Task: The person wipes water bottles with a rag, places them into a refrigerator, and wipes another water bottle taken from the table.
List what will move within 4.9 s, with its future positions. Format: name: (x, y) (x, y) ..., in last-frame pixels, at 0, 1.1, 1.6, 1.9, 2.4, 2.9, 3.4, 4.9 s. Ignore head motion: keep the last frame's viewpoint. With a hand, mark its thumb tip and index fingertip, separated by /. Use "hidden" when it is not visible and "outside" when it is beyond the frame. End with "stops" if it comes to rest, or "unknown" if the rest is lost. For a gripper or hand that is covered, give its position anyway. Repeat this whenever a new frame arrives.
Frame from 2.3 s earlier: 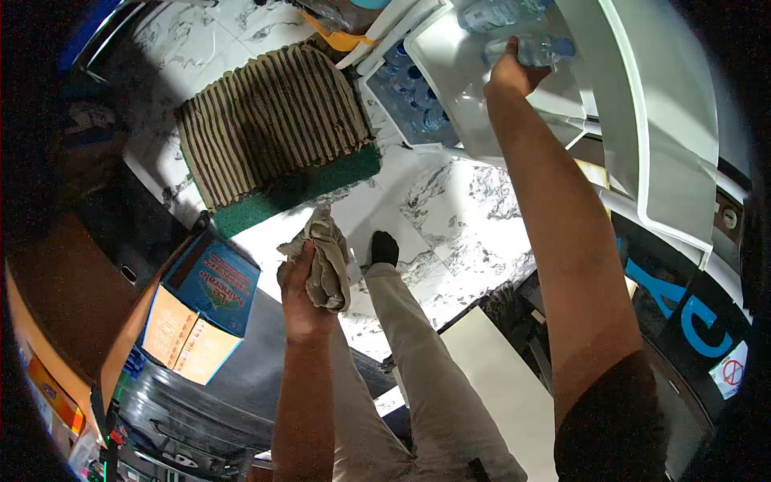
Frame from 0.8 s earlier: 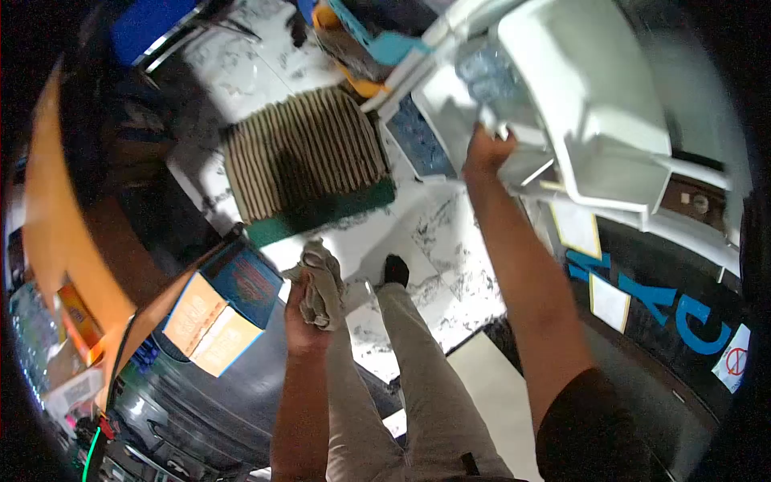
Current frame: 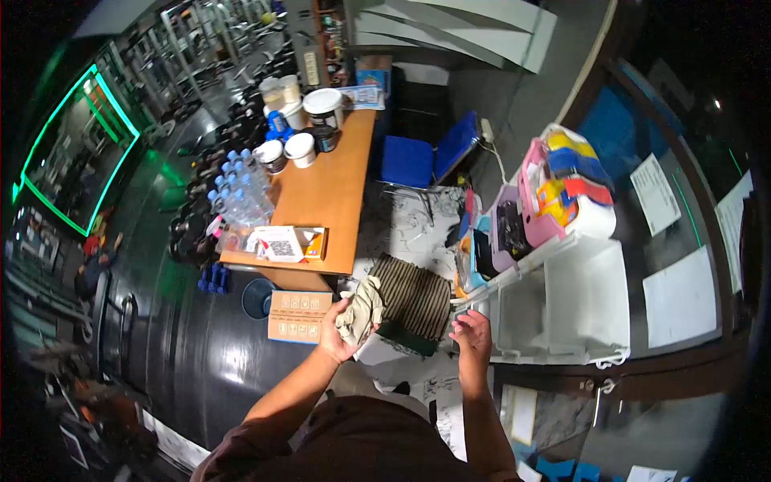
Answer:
beige cloth rag: (360, 311) (341, 212) (313, 215) (293, 210) (298, 212) (335, 226) (346, 234) (272, 155)
clear water bottle with blue cap: (257, 205) (257, 205) (257, 205) (257, 205) (257, 205) (258, 201) (261, 204) (309, 175)
left hand: (342, 297)/(365, 290) (329, 209)/(337, 201) (301, 214)/(303, 207) (281, 212)/(281, 206) (290, 217)/(284, 215) (335, 232)/(321, 234) (348, 241)/(333, 247) (282, 161)/(273, 146)
right hand: (456, 325)/(468, 310) (395, 164)/(394, 161) (360, 141)/(355, 139) (335, 135)/(331, 134) (292, 158)/(286, 154) (264, 209)/(256, 202) (260, 211)/(256, 202) (304, 183)/(292, 189)

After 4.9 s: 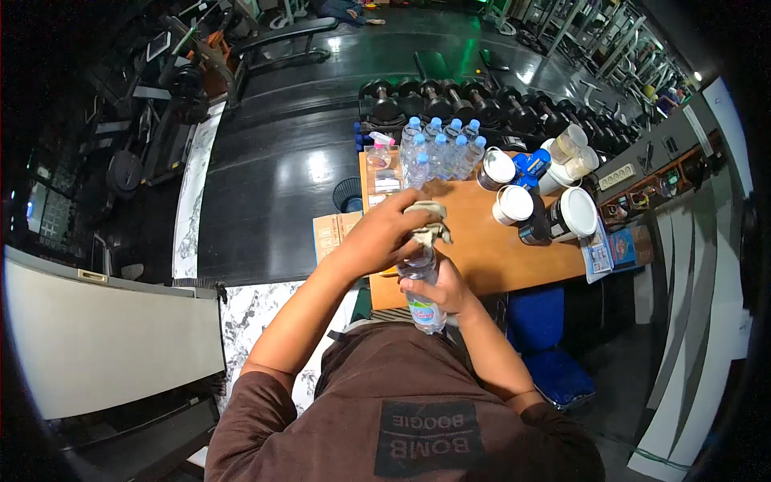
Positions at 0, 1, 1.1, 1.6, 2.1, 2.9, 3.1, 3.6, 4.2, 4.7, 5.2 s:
beige cloth rag: (429, 224) (459, 200) (458, 203) (455, 193) (413, 169) (453, 230) (454, 254) (441, 211) (446, 212) (443, 218) (451, 246)
clear water bottle with blue cap: (420, 282) (449, 270) (457, 273) (448, 272) (450, 265) (440, 258) (441, 254) (438, 261) (441, 261) (447, 259) (446, 253)
left hand: (423, 243)/(442, 221) (437, 208)/(434, 184) (453, 219)/(455, 200) (446, 207)/(444, 185) (422, 178)/(425, 163) (446, 247)/(458, 222) (436, 260)/(456, 239) (431, 219)/(447, 202) (438, 219)/(451, 201) (433, 229)/(439, 204) (424, 263)/(448, 245)
right hand: (405, 280)/(403, 258) (435, 262)/(428, 244) (447, 262)/(435, 250) (430, 261)/(426, 246) (465, 238)/(418, 245) (458, 232)/(435, 226) (458, 236)/(429, 233) (445, 236)/(425, 234) (456, 230)/(428, 221) (458, 232)/(435, 214) (460, 226)/(443, 206)

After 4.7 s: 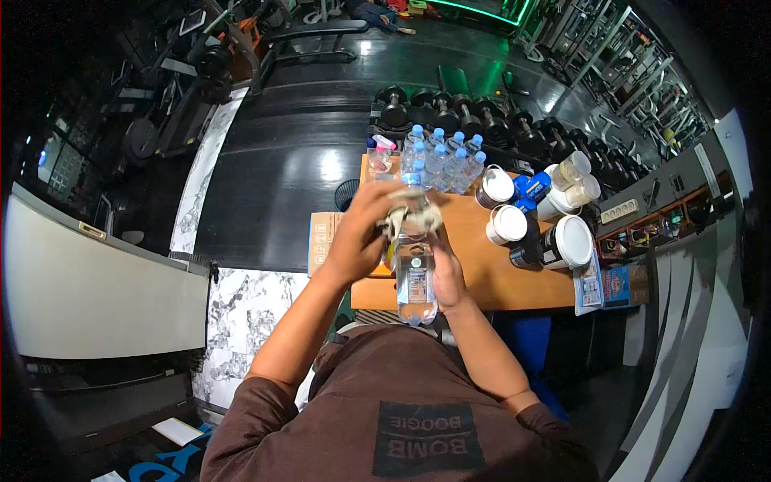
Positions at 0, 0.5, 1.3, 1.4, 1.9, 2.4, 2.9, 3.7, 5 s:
beige cloth rag: (412, 216) (418, 246) (417, 246) (414, 242) (425, 227) (425, 211) (412, 213) (429, 262) (380, 181)
clear water bottle with blue cap: (416, 259) (415, 254) (416, 252) (419, 246) (423, 245) (419, 250) (421, 243) (435, 222) (427, 252)
left hand: (401, 226)/(409, 202) (390, 259)/(414, 244) (391, 257)/(417, 244) (384, 251)/(417, 234) (407, 241)/(424, 223) (409, 225)/(432, 201) (398, 223)/(414, 203) (398, 275)/(429, 272) (377, 186)/(385, 171)
right hand: (432, 236)/(413, 216) (434, 230)/(421, 208) (435, 227)/(425, 207) (438, 220)/(423, 203) (445, 217)/(431, 199) (439, 219)/(420, 206) (441, 219)/(426, 201) (455, 203)/(438, 196) (450, 219)/(408, 229)

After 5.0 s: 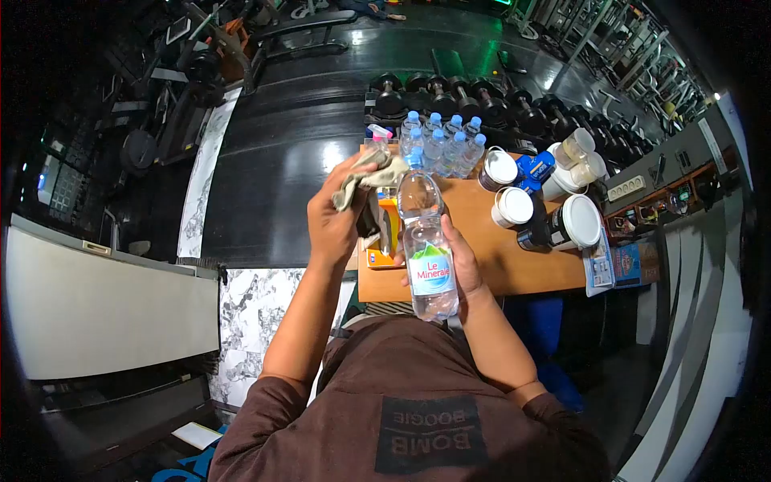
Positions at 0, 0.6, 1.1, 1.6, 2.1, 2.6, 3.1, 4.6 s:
beige cloth rag: (371, 175) (415, 208) (423, 207) (412, 188) (424, 230) (436, 241) (438, 234) (416, 281)
clear water bottle with blue cap: (428, 245) (433, 253) (430, 254) (423, 258) (430, 247) (441, 241) (436, 242) (456, 215)
left hand: (369, 181)/(376, 164) (404, 207)/(423, 196) (410, 223)/(432, 207) (397, 195)/(416, 171) (405, 242)/(423, 226) (424, 251)/(437, 243) (418, 249)/(444, 236) (405, 282)/(423, 280)
right hand: (449, 209)/(406, 222) (457, 214)/(411, 226) (451, 216)/(410, 227) (443, 219)/(401, 235) (451, 217)/(414, 216) (464, 211)/(428, 208) (464, 210)/(432, 204) (483, 193)/(444, 196)

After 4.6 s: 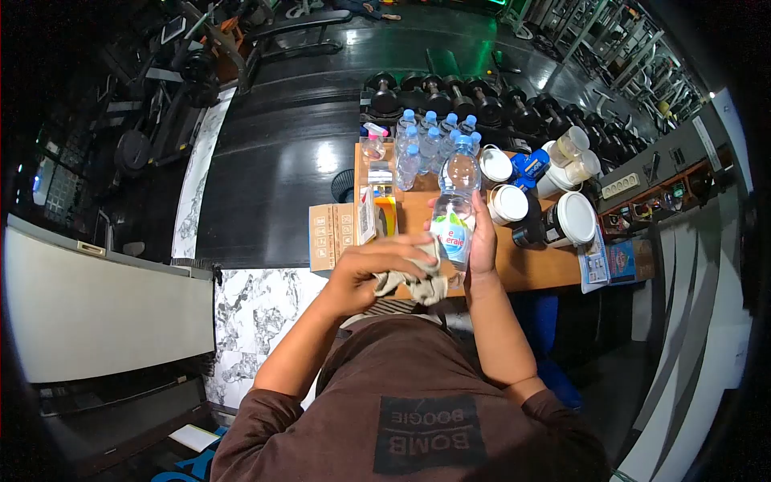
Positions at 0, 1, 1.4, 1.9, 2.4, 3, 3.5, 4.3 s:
beige cloth rag: (416, 276) (381, 231) (387, 188) (434, 207) (421, 189) (414, 190) (400, 177) (432, 225)
clear water bottle with blue cap: (454, 211) (451, 225) (434, 241) (437, 245) (422, 252) (419, 247) (424, 238) (431, 231)
left hand: (404, 276)/(423, 274) (377, 233)/(385, 219) (378, 194)/(393, 175) (413, 216)/(440, 201) (410, 197)/(426, 178) (397, 199)/(422, 183) (398, 193)/(407, 170) (425, 240)/(437, 225)
right hand: (480, 188)/(441, 192) (479, 199)/(438, 199) (462, 205)/(415, 219) (461, 207)/(419, 214) (444, 210)/(399, 233) (438, 208)/(396, 224) (448, 200)/(404, 210) (455, 198)/(420, 194)

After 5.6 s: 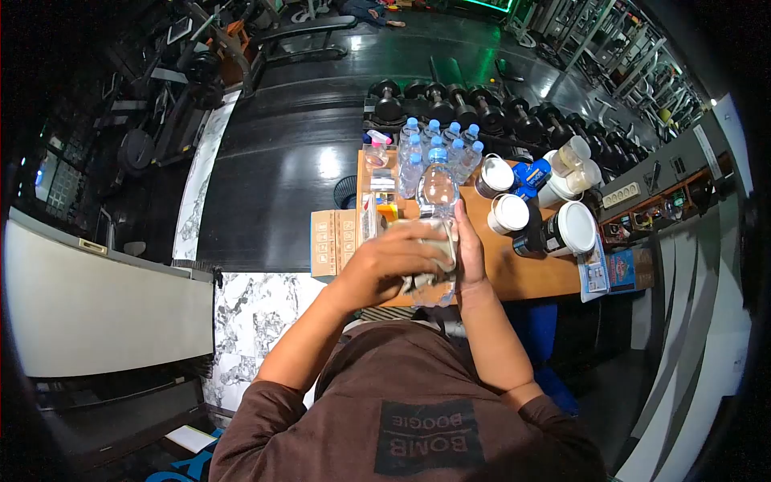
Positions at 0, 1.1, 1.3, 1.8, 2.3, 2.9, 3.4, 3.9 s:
beige cloth rag: (431, 255) (377, 234) (370, 219) (413, 179) (428, 246) (438, 239) stops
clear water bottle with blue cap: (436, 229) (431, 233) (438, 235) (421, 251) (433, 244) (436, 240) (438, 236) (438, 231)
left hand: (408, 270)/(438, 264) (375, 235)/(383, 221) (367, 217)/(375, 203) (394, 191)/(418, 167) (408, 245)/(434, 233) (419, 244)/(438, 235) (438, 256)/(448, 243) (422, 249)/(439, 239)
right hand: (462, 198)/(422, 204) (447, 222)/(451, 182) (443, 226)/(430, 204) (448, 220)/(423, 198) (461, 220)/(434, 205) (465, 218)/(433, 211) (470, 213)/(445, 193) (462, 209)/(446, 184)

